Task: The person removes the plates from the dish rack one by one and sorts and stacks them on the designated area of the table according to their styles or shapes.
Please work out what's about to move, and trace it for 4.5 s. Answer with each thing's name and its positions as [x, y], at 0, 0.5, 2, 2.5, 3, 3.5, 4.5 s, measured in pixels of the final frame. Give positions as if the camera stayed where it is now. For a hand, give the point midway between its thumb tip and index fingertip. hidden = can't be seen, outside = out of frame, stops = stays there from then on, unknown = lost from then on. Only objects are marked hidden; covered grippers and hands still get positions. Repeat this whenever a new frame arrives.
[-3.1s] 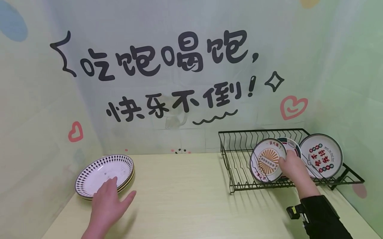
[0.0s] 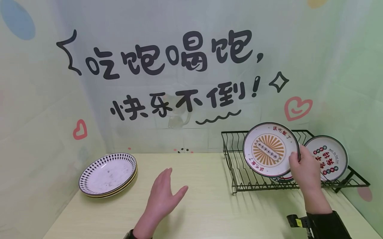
small plate with orange sunburst pattern: [271, 149] [257, 149] [219, 169] [216, 172] [214, 172] [202, 165] [189, 168]
left hand: [176, 175] [181, 172] [188, 167] [188, 172] [186, 171] [176, 166] [167, 170]
right hand: [287, 150] [276, 151] [237, 162] [233, 163] [233, 162] [239, 157] [254, 153]

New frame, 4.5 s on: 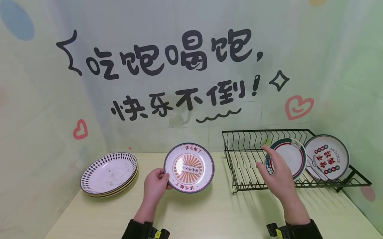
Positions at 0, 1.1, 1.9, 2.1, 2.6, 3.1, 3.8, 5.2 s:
small plate with orange sunburst pattern: [189, 168] [185, 177] [183, 179] stops
left hand: [167, 171] [164, 178] [163, 181] [163, 182] [161, 180] [160, 181] [154, 176] [165, 174]
right hand: [255, 153] [272, 155] [282, 149] [284, 148] [290, 147] [292, 144] [295, 145] [298, 154]

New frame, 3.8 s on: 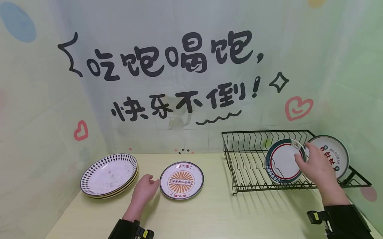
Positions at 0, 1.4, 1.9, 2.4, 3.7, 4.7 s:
small plate with teal rim and red ring: [286, 161] [286, 161] [286, 162] [286, 161] [295, 154] [277, 142]
left hand: [154, 176] [165, 175] [171, 176] [177, 176] [188, 174] [194, 169]
right hand: [294, 147] [297, 157] [297, 161] [298, 163] [308, 156] [294, 147]

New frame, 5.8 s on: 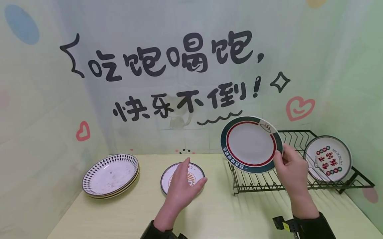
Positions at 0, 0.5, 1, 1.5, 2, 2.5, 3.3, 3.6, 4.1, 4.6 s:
small plate with teal rim and red ring: [252, 145] [241, 151] [231, 156] [222, 163] [221, 164] [220, 165] [209, 163] [204, 163] [196, 163] [190, 165]
left hand: [194, 166] [194, 166] [193, 162] [191, 161] [193, 165] [192, 166] [183, 165] [178, 165] [173, 167] [168, 168]
right hand: [270, 148] [260, 154] [251, 158] [242, 162] [240, 164] [239, 161] [241, 158] [244, 158] [252, 160] [258, 161]

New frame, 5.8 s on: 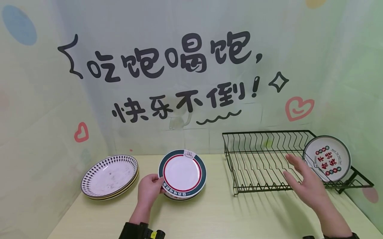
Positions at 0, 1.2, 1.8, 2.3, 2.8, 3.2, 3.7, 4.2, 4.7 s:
small plate with teal rim and red ring: [183, 173] [181, 179] stops
right hand: [279, 161] [298, 158] [310, 154] [319, 152] [328, 149] [332, 148] [338, 148] [340, 148] [341, 149]

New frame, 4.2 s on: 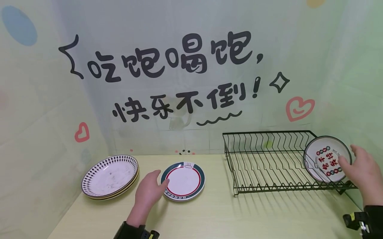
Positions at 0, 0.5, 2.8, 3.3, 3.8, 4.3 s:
small white plate with red characters and circles: [328, 159] [328, 159] [331, 158] [335, 155] [331, 154] [323, 149]
left hand: [162, 173] [165, 173] [176, 175] [179, 174] [184, 173] [185, 171]
right hand: [341, 149] [342, 151] [346, 149] [349, 145] [346, 144] [339, 140]

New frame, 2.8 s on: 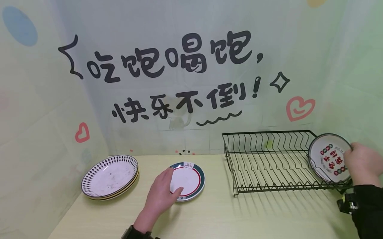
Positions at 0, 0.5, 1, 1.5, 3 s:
small white plate with red characters and circles: [332, 158] [335, 155] [332, 154] [323, 149] [277, 145]
left hand: [176, 175] [179, 174] [184, 173] [185, 171] [189, 166]
right hand: [346, 149] [349, 145] [346, 144] [339, 140] [295, 137]

